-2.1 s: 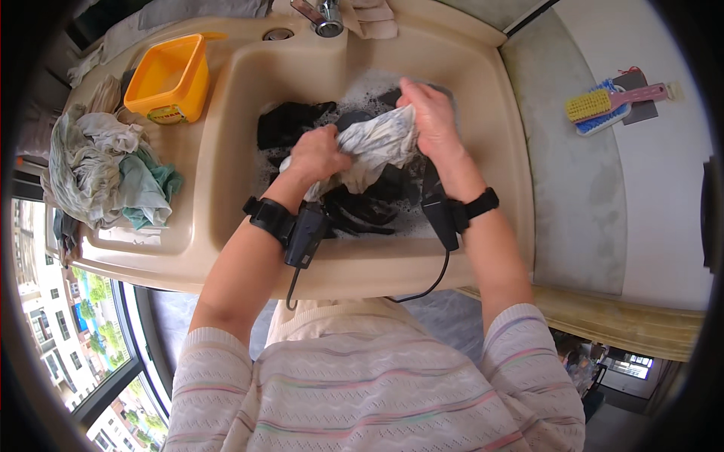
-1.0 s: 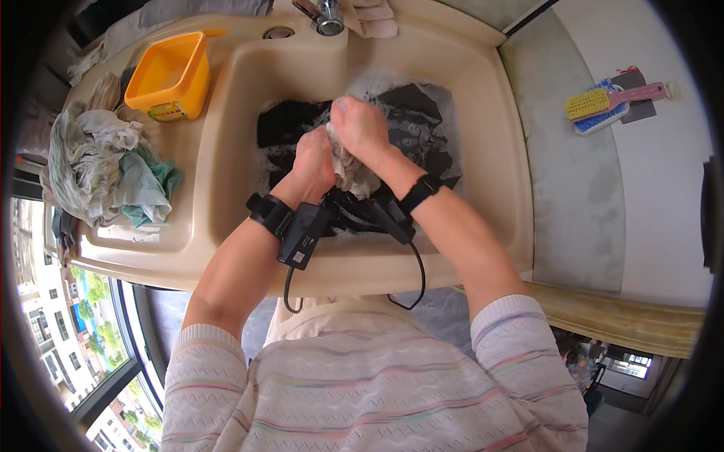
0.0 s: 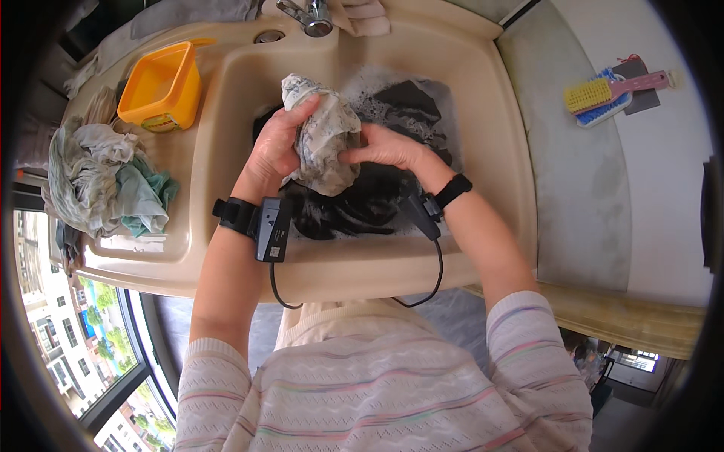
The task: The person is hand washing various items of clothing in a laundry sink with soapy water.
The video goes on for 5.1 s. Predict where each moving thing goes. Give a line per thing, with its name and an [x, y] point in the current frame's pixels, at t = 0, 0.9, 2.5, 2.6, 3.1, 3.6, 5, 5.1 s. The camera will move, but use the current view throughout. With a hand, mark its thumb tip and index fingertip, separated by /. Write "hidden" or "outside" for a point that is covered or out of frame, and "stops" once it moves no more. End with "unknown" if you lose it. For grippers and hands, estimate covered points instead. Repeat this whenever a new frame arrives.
white garment with blue-grey floral print: [325, 138] [325, 167] [330, 153] [315, 146] [328, 149] [339, 159] hidden hidden
left hand: [315, 97]/[329, 100] [298, 118]/[310, 115] [310, 123]/[315, 107] [284, 106]/[291, 96] [296, 126]/[311, 101] [309, 127]/[307, 106] [331, 426]/[327, 422] [353, 435]/[349, 433]
right hand: [340, 150]/[330, 131] [295, 110]/[305, 115] [362, 129]/[369, 122] [352, 128]/[360, 119] [375, 133]/[381, 125] [354, 130]/[354, 110] [376, 194]/[373, 193] [371, 177]/[366, 176]

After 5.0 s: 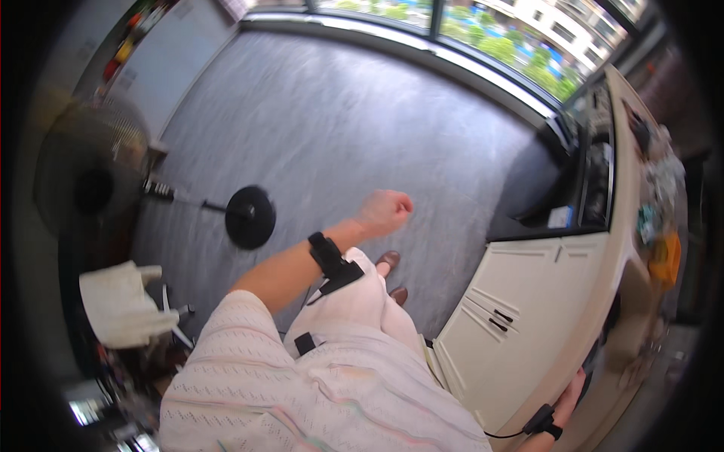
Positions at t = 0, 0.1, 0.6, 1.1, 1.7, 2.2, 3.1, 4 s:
left hand: [404, 210]/[408, 209] [352, 215]/[355, 212] [233, 263]/[235, 261] [197, 310]/[198, 308] [195, 344]/[197, 342] [185, 330]/[186, 327] [195, 334]/[197, 332] [238, 331]/[240, 330]
right hand: [567, 364]/[564, 362] [576, 364]/[573, 361] [579, 263]/[577, 256] [271, 202]/[273, 199] [164, 269]/[166, 270] [151, 266]/[153, 268] [152, 266]/[155, 267] [184, 298]/[187, 299]

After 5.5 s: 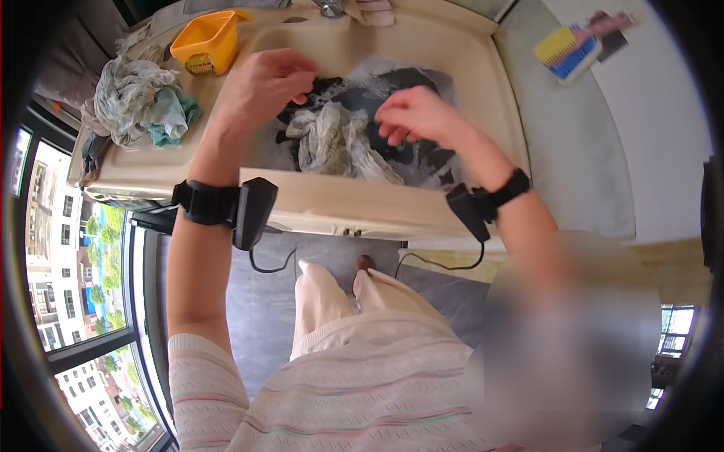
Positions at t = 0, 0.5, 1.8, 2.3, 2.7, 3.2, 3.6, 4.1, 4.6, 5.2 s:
white garment with blue-grey floral print: [336, 142] [336, 142] [372, 131] [349, 144] [401, 108] [386, 113] [383, 129] [377, 103] [366, 135] [368, 123]
left hand: [307, 76]/[313, 73] [344, 81]/[353, 75] [359, 86]/[370, 83] [353, 86]/[366, 87] [375, 110]/[362, 104] [361, 73]/[368, 79] [359, 91]/[370, 90] [342, 50]/[342, 55] [353, 153]/[353, 132] [357, 95]/[365, 103]
right hand: [382, 120]/[382, 126] [369, 130]/[369, 131] [355, 70]/[362, 79] [352, 81]/[361, 93] [448, 55]/[445, 69] [398, 77]/[394, 77] [355, 72]/[363, 82] [414, 72]/[421, 80] [382, 161]/[380, 135] [380, 107]/[377, 100]

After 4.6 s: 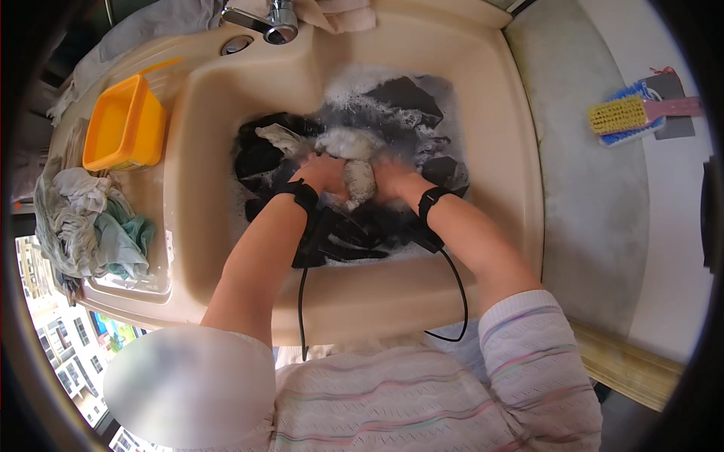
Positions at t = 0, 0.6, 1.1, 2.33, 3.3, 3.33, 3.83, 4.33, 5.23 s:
white garment with blue-grey floral print: [353, 164] [355, 162] [353, 146] [397, 129] [382, 178] [388, 179] [371, 173] [365, 198] [373, 178]
left hand: [341, 198]/[337, 164] [339, 133]/[349, 138] [315, 164]/[321, 137] [327, 87]/[326, 76] [397, 143]/[394, 122] [399, 136]/[394, 123] [306, 106]/[329, 100] [335, 126]/[358, 130] [346, 137]/[363, 127]
right hand: [376, 199]/[370, 163] [369, 144]/[363, 130] [361, 182]/[361, 158] [487, 100]/[475, 92] [394, 128]/[385, 107] [396, 119]/[385, 97] [394, 144]/[383, 129] [343, 128]/[350, 140] [385, 193]/[394, 188]

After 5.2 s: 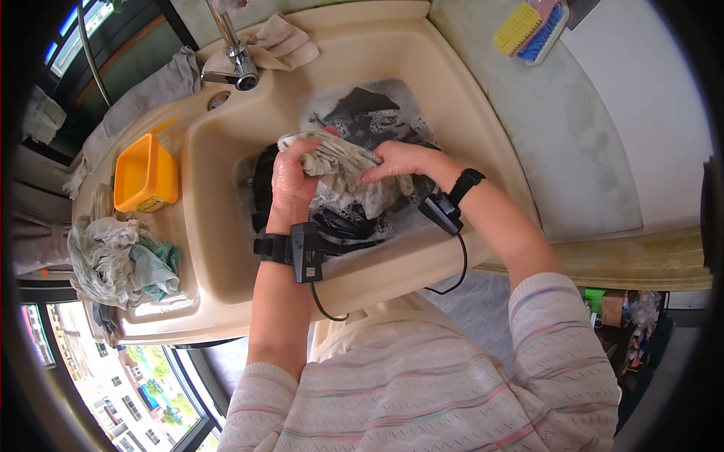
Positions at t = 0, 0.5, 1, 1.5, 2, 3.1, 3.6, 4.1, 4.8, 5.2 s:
white garment with blue-grey floral print: [348, 169] [345, 177] [347, 187] [360, 184] [343, 162] [348, 178] [348, 194] [349, 178] [356, 186] [355, 204]
left hand: [314, 140]/[325, 130] [296, 155]/[308, 144] [326, 149]/[332, 148] [362, 174]/[355, 158] [309, 137]/[316, 136] [314, 151]/[304, 142] [329, 191]/[326, 171] [309, 178]/[312, 166] [332, 201]/[319, 194] [331, 205]/[324, 202]
right hand: [364, 181]/[375, 177] [297, 183]/[300, 175] [321, 141]/[332, 144] [341, 151]/[343, 150] [378, 133]/[368, 123] [371, 137]/[380, 128] [362, 174]/[366, 161] [385, 157]/[382, 147] [368, 161]/[357, 160] [380, 179]/[374, 176]

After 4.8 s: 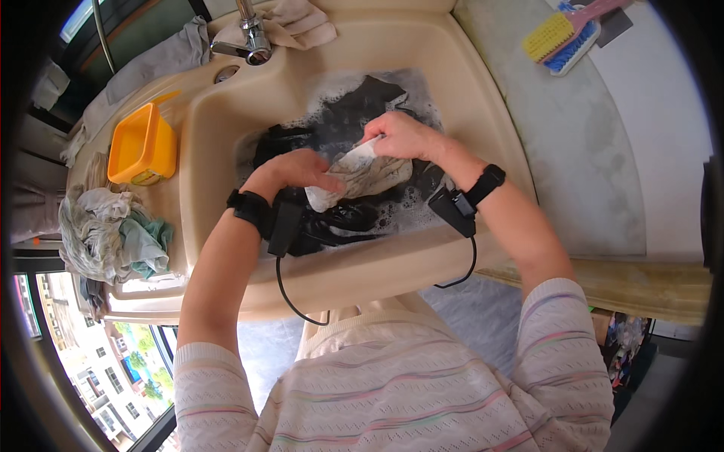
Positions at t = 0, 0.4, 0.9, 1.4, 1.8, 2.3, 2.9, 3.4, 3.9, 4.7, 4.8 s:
white garment with blue-grey floral print: [362, 175] [359, 194] [376, 164] [377, 98] [371, 61] [342, 159] [318, 167] [338, 159] [332, 162] stops
left hand: [335, 189]/[322, 180] [334, 193]/[326, 189] [352, 203]/[357, 178] [274, 88]/[281, 57] unknown
right hand: [377, 150]/[366, 148] [388, 171]/[382, 167] [418, 111]/[409, 103] [498, 34]/[484, 25] outside [403, 135]/[398, 130] [389, 176]/[387, 170] [407, 153]/[412, 146] [393, 144]/[404, 142] [367, 192]/[370, 172] [366, 187]/[369, 169]

